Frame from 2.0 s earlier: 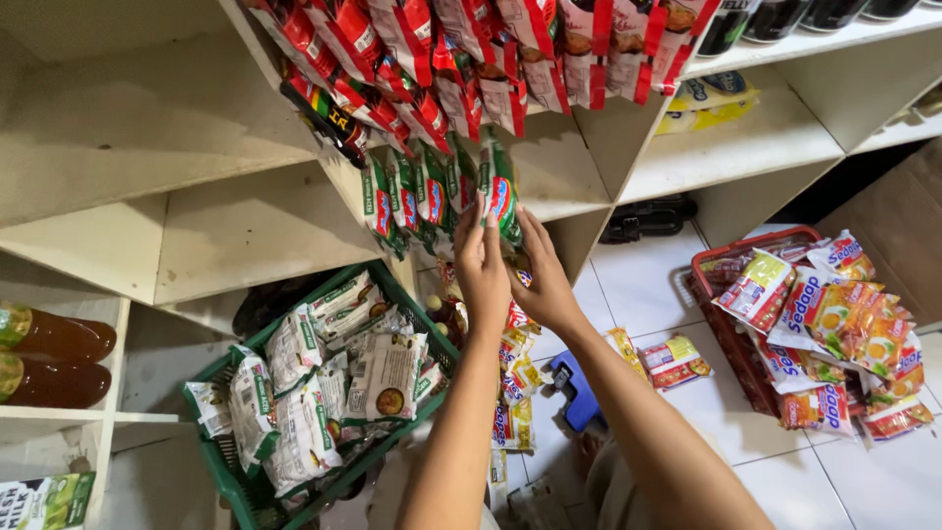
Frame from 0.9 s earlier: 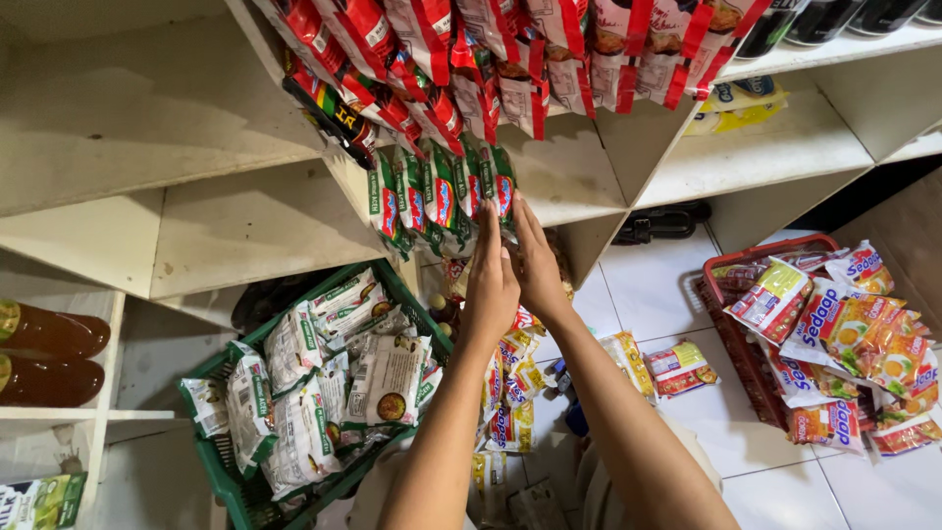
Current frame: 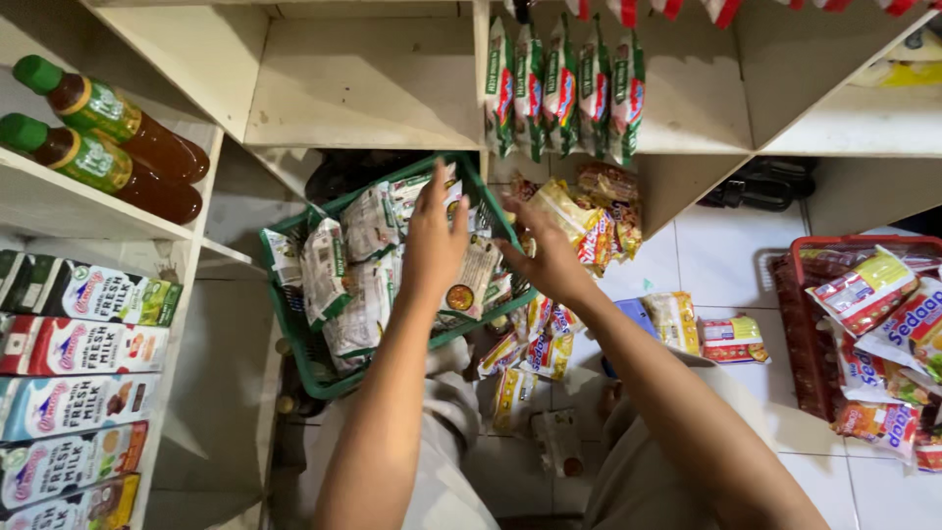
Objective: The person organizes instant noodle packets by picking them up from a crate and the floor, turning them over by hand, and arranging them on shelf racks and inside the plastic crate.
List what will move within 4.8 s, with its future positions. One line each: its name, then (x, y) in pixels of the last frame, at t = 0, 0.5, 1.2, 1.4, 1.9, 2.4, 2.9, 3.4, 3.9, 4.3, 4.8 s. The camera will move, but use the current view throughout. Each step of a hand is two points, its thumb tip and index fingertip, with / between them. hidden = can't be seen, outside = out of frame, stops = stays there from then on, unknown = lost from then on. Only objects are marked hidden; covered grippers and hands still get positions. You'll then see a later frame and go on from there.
green Indomie noodle packet: (471, 277) (455, 279) (571, 244) (620, 233) (671, 210) (673, 227) (681, 208) (721, 226) (651, 220) (670, 215) (686, 223)
left hand: (465, 198)/(437, 157) (460, 267)/(433, 240) (554, 224)/(545, 207) (580, 219)/(571, 204) (639, 188)/(637, 190) (653, 208)/(639, 213) (643, 198)/(640, 181) (672, 283)/(714, 224) (730, 257)/(746, 196) (698, 211)/(696, 149) (648, 179)/(645, 170)
right hand: (501, 249)/(506, 201) (463, 280)/(477, 228) (598, 223)/(594, 212) (664, 219)/(652, 212) (749, 203)/(726, 193) (721, 222)/(748, 175) (784, 219)/(720, 230) (760, 218)/(761, 191) (699, 239)/(698, 200) (712, 235)/(707, 201) (740, 228)/(730, 198)

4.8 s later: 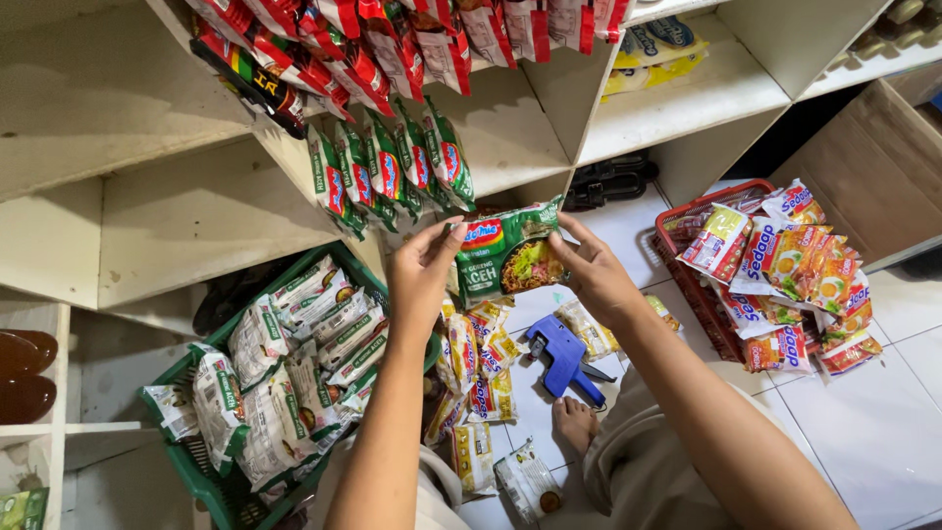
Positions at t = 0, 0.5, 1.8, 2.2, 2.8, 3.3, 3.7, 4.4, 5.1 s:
green Indomie noodle packet: (508, 253) (512, 254) (500, 247) (511, 236) (517, 244) (501, 200) (494, 157) (469, 139) (470, 136)
left hand: (460, 228)/(462, 219) (446, 223)/(461, 222) (425, 221)/(436, 215) (469, 231)/(464, 216) (481, 243)/(476, 229) (478, 219)/(463, 219) (487, 199)/(479, 176) (481, 203)/(462, 155) (466, 207)/(452, 155)
right hand: (556, 241)/(545, 217) (569, 224)/(566, 233) (564, 222)/(546, 220) (572, 222)/(545, 221) (577, 222)/(547, 232) (510, 269)/(511, 222) (501, 246)/(502, 182) (480, 214)/(488, 156) (483, 222)/(491, 151)

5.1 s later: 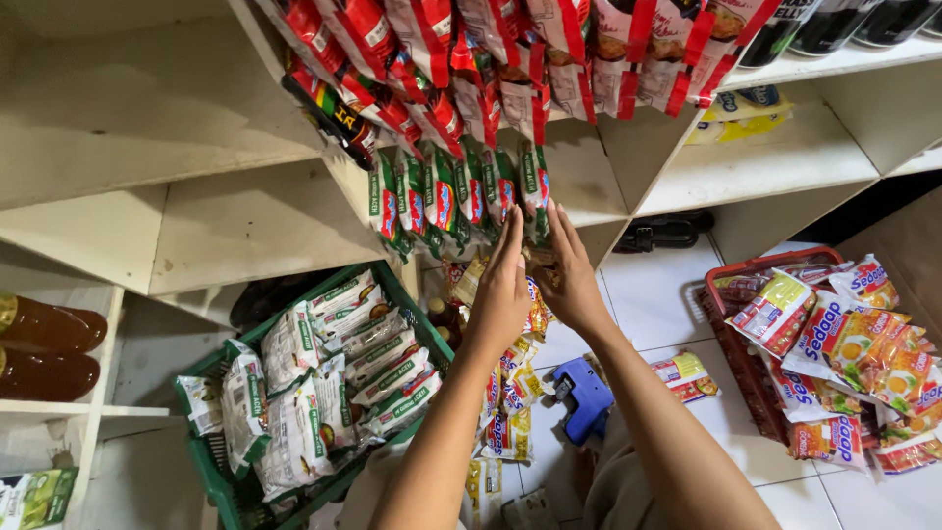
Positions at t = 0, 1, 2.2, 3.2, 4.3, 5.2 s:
left hand: (522, 260)/(515, 207) (514, 284)/(529, 214) (503, 277)/(511, 208) (507, 279)/(510, 210) (499, 274)/(500, 204) (482, 275)/(456, 219)
right hand: (534, 271)/(553, 204) (531, 269)/(551, 207) (527, 241)/(539, 195) (516, 252)/(548, 191) (535, 254)/(542, 193) (504, 275)/(491, 222)

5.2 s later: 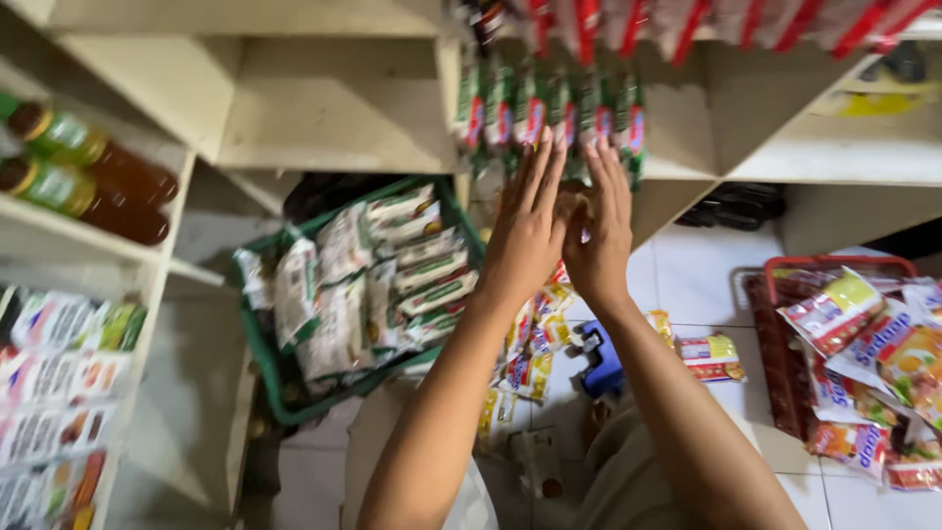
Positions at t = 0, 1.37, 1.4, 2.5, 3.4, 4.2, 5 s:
green Indomie noodle packet: (343, 243) (360, 267) (369, 266) (636, 215) (635, 231) (678, 239) (631, 242)
left hand: (565, 208)/(559, 140) (373, 289)/(366, 236) (377, 285)/(376, 237) (597, 217)/(594, 210) (593, 203)/(584, 206) (543, 200)/(542, 230) (604, 202)/(588, 226)
right hand: (585, 213)/(592, 151) (383, 265)/(387, 250) (394, 265)/(396, 252) (628, 231)/(642, 185) (654, 234)/(644, 226) (708, 239)/(696, 230) (698, 224)/(648, 234)

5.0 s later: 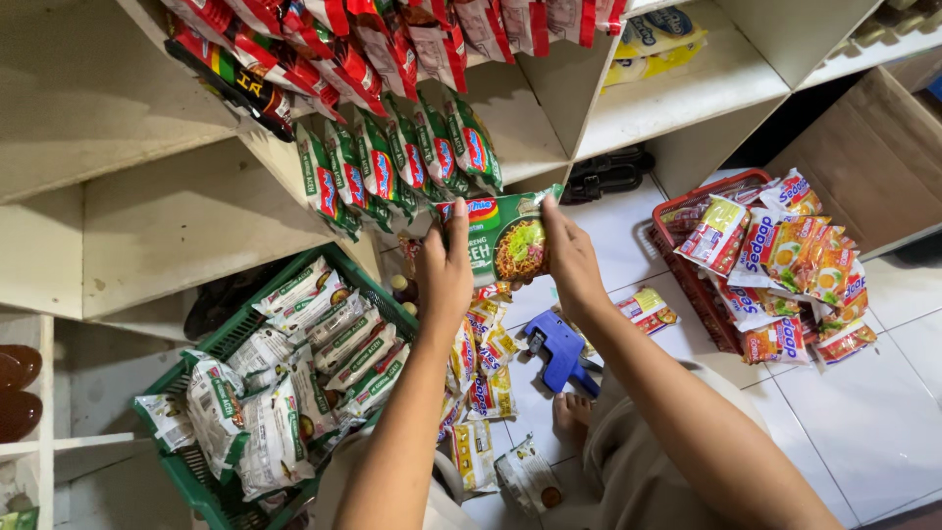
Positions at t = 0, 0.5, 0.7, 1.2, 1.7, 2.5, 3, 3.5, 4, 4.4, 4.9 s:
green Indomie noodle packet: (500, 237) (509, 232) (510, 233) (514, 231) (520, 231) (504, 134) (499, 128) (488, 126) stops
left hand: (462, 209)/(465, 234) (430, 203)/(449, 232) (451, 205)/(462, 220) (447, 207)/(456, 226) (460, 217)/(472, 220) (505, 177)/(506, 156) (485, 202)/(480, 145) (480, 209)/(482, 141) (354, 292)/(339, 234) (263, 384)/(215, 350) (287, 400)/(250, 373)
right hand: (552, 202)/(519, 223) (568, 196)/(537, 200) (573, 199)/(541, 209) (575, 193)/(563, 199) (593, 193)/(578, 183) (514, 189)/(524, 146) (514, 172)/(520, 131) (505, 186)/(524, 122) (365, 288)/(344, 226) (281, 385)/(269, 334) (292, 370)/(306, 362)

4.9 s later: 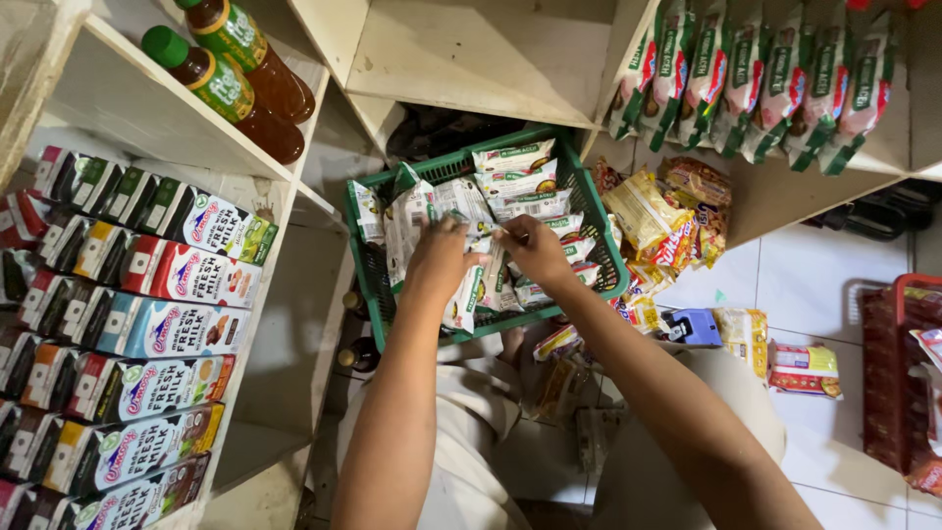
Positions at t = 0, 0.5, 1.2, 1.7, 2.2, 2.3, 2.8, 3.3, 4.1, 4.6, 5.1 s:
green Indomie noodle packet: (493, 258) (546, 218) (673, 221) (785, 261) (805, 257) (801, 255) (774, 253) (746, 221) (820, 208) (778, 241) (767, 234)
left hand: (488, 257)/(467, 217) (516, 218)/(498, 215) (639, 248)/(664, 198) (711, 280)/(803, 263) (788, 220)/(805, 167) (734, 186)/(735, 143) (745, 190)/(731, 194) (696, 164)/(689, 170) (694, 174)/(688, 198) (736, 177)/(722, 202) (728, 174)/(719, 191)
right hand: (496, 234)/(504, 234) (574, 208)/(581, 211) (712, 220)/(709, 220) (811, 242)/(784, 237) (848, 250)/(847, 216) (859, 245)/(846, 217) (854, 249)/(812, 247) (815, 259)/(801, 236) (831, 251)/(820, 233) (859, 244)/(819, 228) (876, 224)/(823, 214)

